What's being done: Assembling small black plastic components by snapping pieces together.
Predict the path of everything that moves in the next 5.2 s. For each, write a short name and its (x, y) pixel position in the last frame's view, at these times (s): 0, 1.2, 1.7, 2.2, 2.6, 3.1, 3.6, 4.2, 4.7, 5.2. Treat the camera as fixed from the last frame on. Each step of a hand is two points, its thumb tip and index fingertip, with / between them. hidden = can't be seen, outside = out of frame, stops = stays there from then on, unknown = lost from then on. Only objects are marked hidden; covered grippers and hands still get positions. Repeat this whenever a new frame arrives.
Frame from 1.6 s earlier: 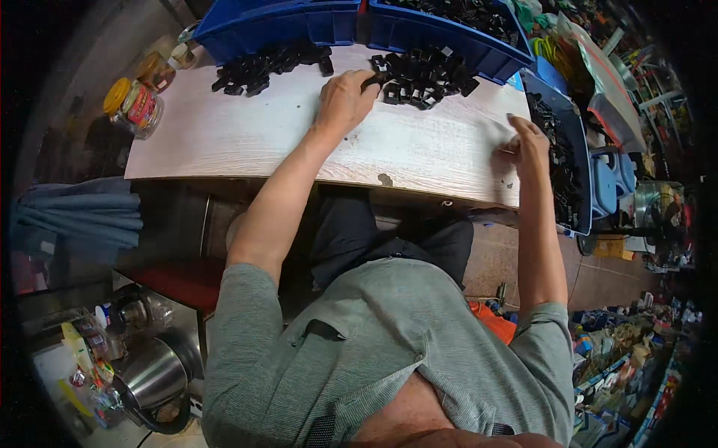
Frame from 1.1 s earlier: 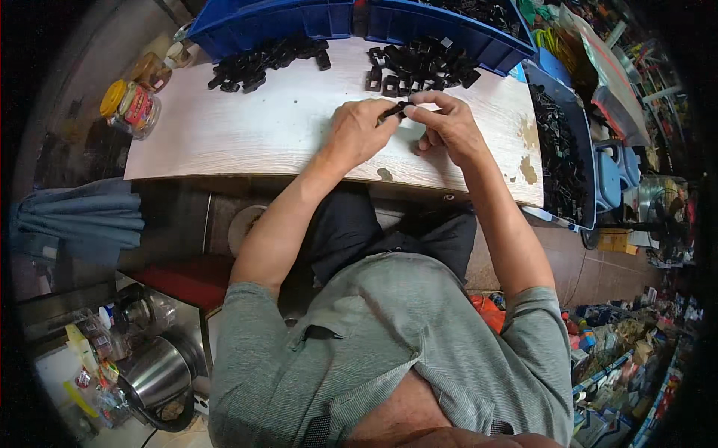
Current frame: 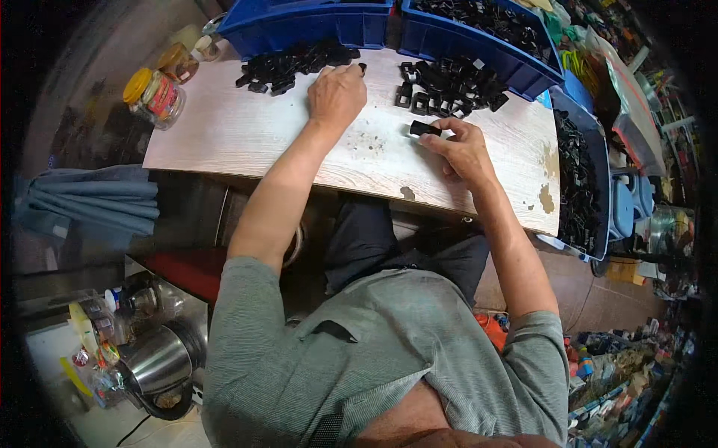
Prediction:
black plastic buckle frame: (424, 129) (429, 140) (434, 137) (428, 138) (461, 128) hidden hidden hidden hidden hidden
black plastic insert: (360, 68) (426, 137) (426, 133) (424, 135) (458, 125) hidden hidden hidden hidden hidden
black plastic insert: hidden hidden hidden hidden hidden hidden (348, 93) (370, 104) (401, 118) (446, 137)
black plastic buckle frame: hidden hidden hidden hidden hidden (457, 114) (461, 116) (453, 120) (447, 129) (451, 141)
left hand: (361, 77)/(356, 74) (415, 138)/(431, 128) (415, 138)/(433, 131) (408, 126)/(417, 117) (347, 70)/(350, 63) (362, 101)/(362, 93) (342, 90)/(339, 88) (363, 110)/(366, 95) (398, 125)/(402, 109) (438, 136)/(448, 129)
right hand: (423, 139)/(430, 134) (422, 148)/(427, 135) (423, 146)/(428, 135) (424, 144)/(430, 137) (466, 135)/(472, 137) (505, 125)/(506, 130) (464, 117)/(469, 125) (452, 126)/(462, 127) (456, 131)/(461, 131) (444, 149)/(448, 139)

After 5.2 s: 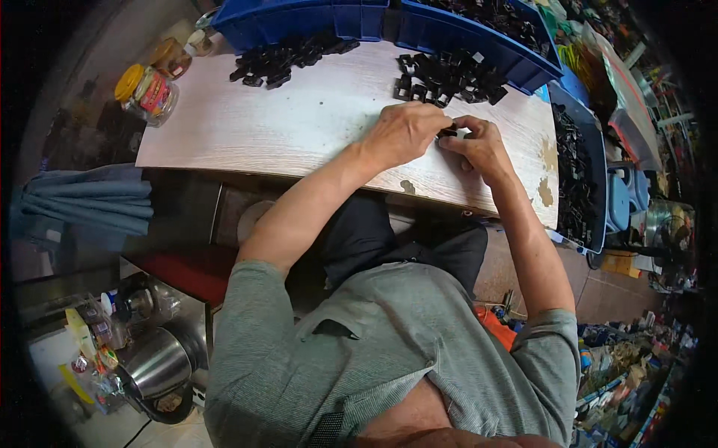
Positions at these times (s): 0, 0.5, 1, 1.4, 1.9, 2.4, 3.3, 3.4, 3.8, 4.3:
black plastic insert: (445, 130) (453, 135) (448, 131) (545, 135) hidden hidden hidden hidden hidden hidden
black plastic buckle frame: (450, 133) (455, 136) (451, 135) (547, 139) hidden hidden hidden hidden hidden hidden
black plastic insert: hidden hidden hidden hidden (372, 51) (357, 83) (441, 119) (447, 120) (456, 126) (463, 129)
black plastic buckle frame: hidden hidden (498, 95) (498, 95) (500, 97) (492, 110) (455, 120) (457, 123) (460, 126) (462, 130)
left hand: (437, 128)/(448, 122) (436, 142)/(450, 129) (413, 95)/(425, 84) (357, 53)/(364, 43) (368, 53)/(374, 42) (350, 92)/(352, 80) (434, 123)/(438, 107) (439, 123)/(444, 108) (449, 122)/(459, 115) (441, 135)/(453, 127)
right hand: (443, 141)/(447, 132) (442, 145)/(447, 133) (450, 140)/(458, 134) (550, 132)/(550, 133) (503, 100)/(506, 105) (491, 117)/(497, 120) (453, 129)/(459, 112) (451, 131)/(456, 116) (451, 135)/(455, 124) (451, 138)/(456, 126)

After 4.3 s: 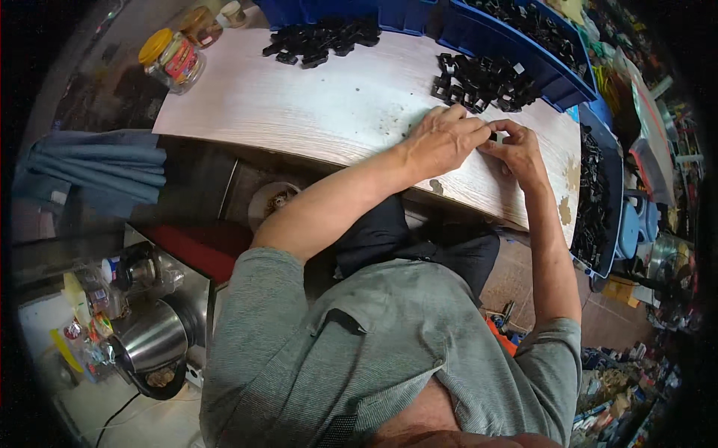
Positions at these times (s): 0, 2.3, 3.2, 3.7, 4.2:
black plastic insert: hidden (410, 102) (477, 122) (487, 136) (492, 140)
black plastic buckle frame: hidden (501, 119) (485, 132) (491, 138) (494, 141)
left hand: (470, 138)/(482, 132) (396, 106)/(406, 92) (467, 118)/(476, 111) (477, 134)/(490, 127) (467, 142)/(488, 134)
right hand: (479, 143)/(484, 131) (508, 120)/(515, 128) (484, 142)/(489, 133) (480, 145)/(483, 136) (478, 145)/(483, 137)

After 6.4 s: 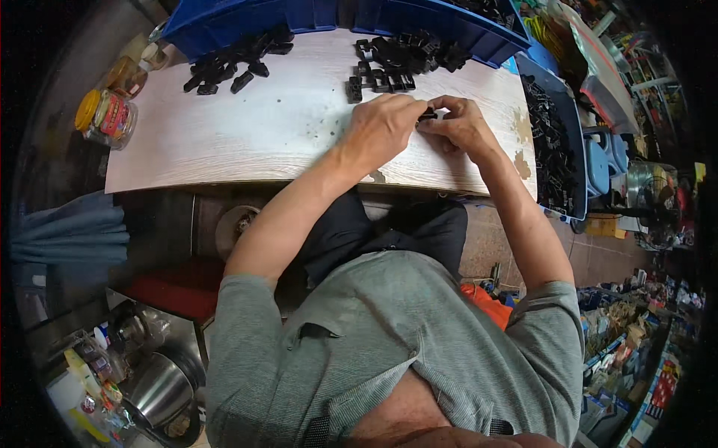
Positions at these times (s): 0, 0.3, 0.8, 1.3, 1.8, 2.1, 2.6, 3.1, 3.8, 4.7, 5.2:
black plastic insert: (425, 113) (435, 115) (436, 118) (486, 87) hidden hidden hidden hidden hidden hidden hidden
black plastic buckle frame: (430, 116) (437, 117) (440, 119) (489, 91) hidden hidden hidden hidden hidden hidden hidden
black plastic insert: (355, 88) (355, 88) (355, 88) (353, 81) (353, 96) (360, 96) (384, 99) (418, 119) (414, 115) hidden hidden
black plastic buckle frame: hidden hidden hidden (407, 82) (407, 82) (409, 82) (419, 105) (424, 119) (418, 118) hidden hidden
black plastic insert: (241, 82) (241, 82) (241, 82) (241, 82) (241, 82) (241, 82) (241, 82) (241, 82) (241, 82) (299, 93) (317, 89)
left hand: (411, 115)/(419, 102) (418, 115)/(432, 104) (412, 125)/(429, 114) (349, 98)/(345, 85) (343, 103)/(345, 95) (347, 105)/(350, 93) (374, 106)/(379, 93) (409, 116)/(420, 109) (370, 99)/(377, 90) (294, 101)/(293, 94) (310, 96)/(311, 84)
right hand: (423, 122)/(427, 110) (422, 125)/(426, 114) (422, 128)/(426, 117) (493, 96)/(493, 97) (425, 92)/(438, 87) (404, 90)/(415, 79) (425, 116)/(427, 109) (418, 128)/(419, 119) (419, 129)/(423, 119) (397, 95)/(413, 89) (395, 90)/(402, 86)

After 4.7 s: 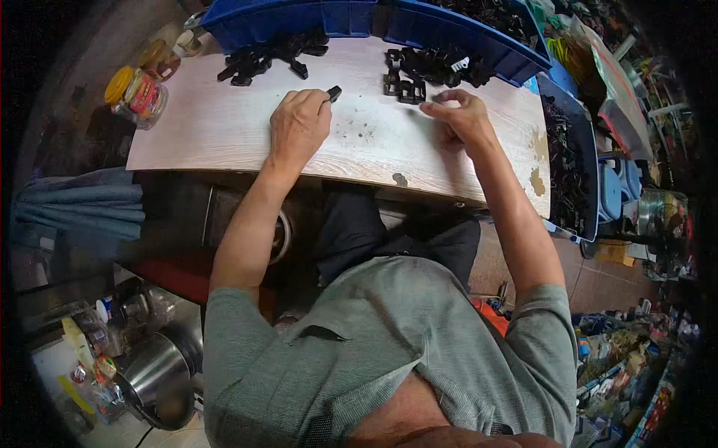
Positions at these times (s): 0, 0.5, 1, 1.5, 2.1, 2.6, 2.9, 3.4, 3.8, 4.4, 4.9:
black plastic insert: (333, 93) (351, 91) (420, 118) (430, 124) (529, 108) hidden hidden hidden hidden hidden hidden
black plastic buckle frame: (420, 91) (421, 90) (425, 124) (433, 126) (532, 111) hidden hidden hidden hidden hidden hidden
black plastic insert: (300, 69) (300, 69) (300, 69) (300, 69) (320, 71) (317, 74) (341, 83) (397, 92) (398, 105) (413, 112) (411, 111)
black plastic buckle frame: (406, 92) (406, 92) (406, 92) (406, 92) (406, 92) (406, 92) (398, 89) (409, 95) (409, 105) (418, 113) (417, 113)
left hand: (327, 101)/(326, 94) (342, 98)/(344, 86) (409, 117)/(419, 109) (411, 130)/(423, 123) (307, 74)/(314, 64) (316, 73)/(316, 69) (335, 90)/(339, 76) (398, 99)/(403, 87) (393, 105)/(398, 94) (396, 116)/(413, 104) (394, 116)/(408, 107)
right hand: (425, 105)/(440, 101) (423, 100)/(429, 98) (430, 133)/(433, 124) (426, 135)/(429, 124) (531, 114)/(531, 115) (427, 96)/(440, 98) (398, 97)/(412, 94) (404, 107)/(412, 111) (398, 116)/(404, 106) (402, 121)/(407, 113) (401, 121)/(403, 110)

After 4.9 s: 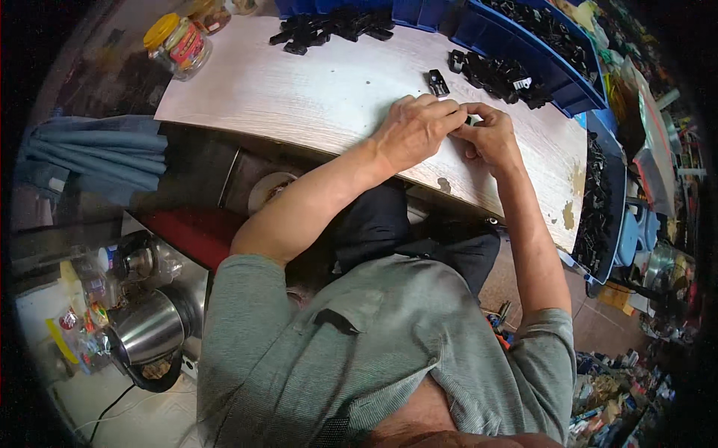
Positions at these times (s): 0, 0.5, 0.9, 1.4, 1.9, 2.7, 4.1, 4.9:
black plastic insert: (468, 119) (467, 117) (580, 152) hidden hidden hidden hidden hidden
black plastic buckle frame: (470, 121) (471, 120) (582, 157) hidden hidden hidden hidden hidden
black plastic insert: (295, 48) (295, 48) (321, 54) (360, 78) (376, 90) (374, 81) (446, 104) (565, 127)
black plastic buckle frame: (438, 83) (438, 83) (438, 83) (438, 83) (436, 86) (434, 93) (450, 105) (568, 131)
left hand: (447, 119)/(462, 113) (366, 69)/(380, 51) (310, 58)/(316, 46) (348, 80)/(359, 69) (363, 91)/(372, 81) (362, 84)/(364, 70) (424, 109)/(440, 100) (332, 60)/(333, 49)
right hand: (451, 125)/(455, 114) (468, 127)/(476, 121) (580, 150)/(578, 152) (493, 107)/(495, 112) (442, 86)/(449, 94) (437, 101)/(437, 82) (434, 113)/(438, 99) (568, 122)/(567, 124)

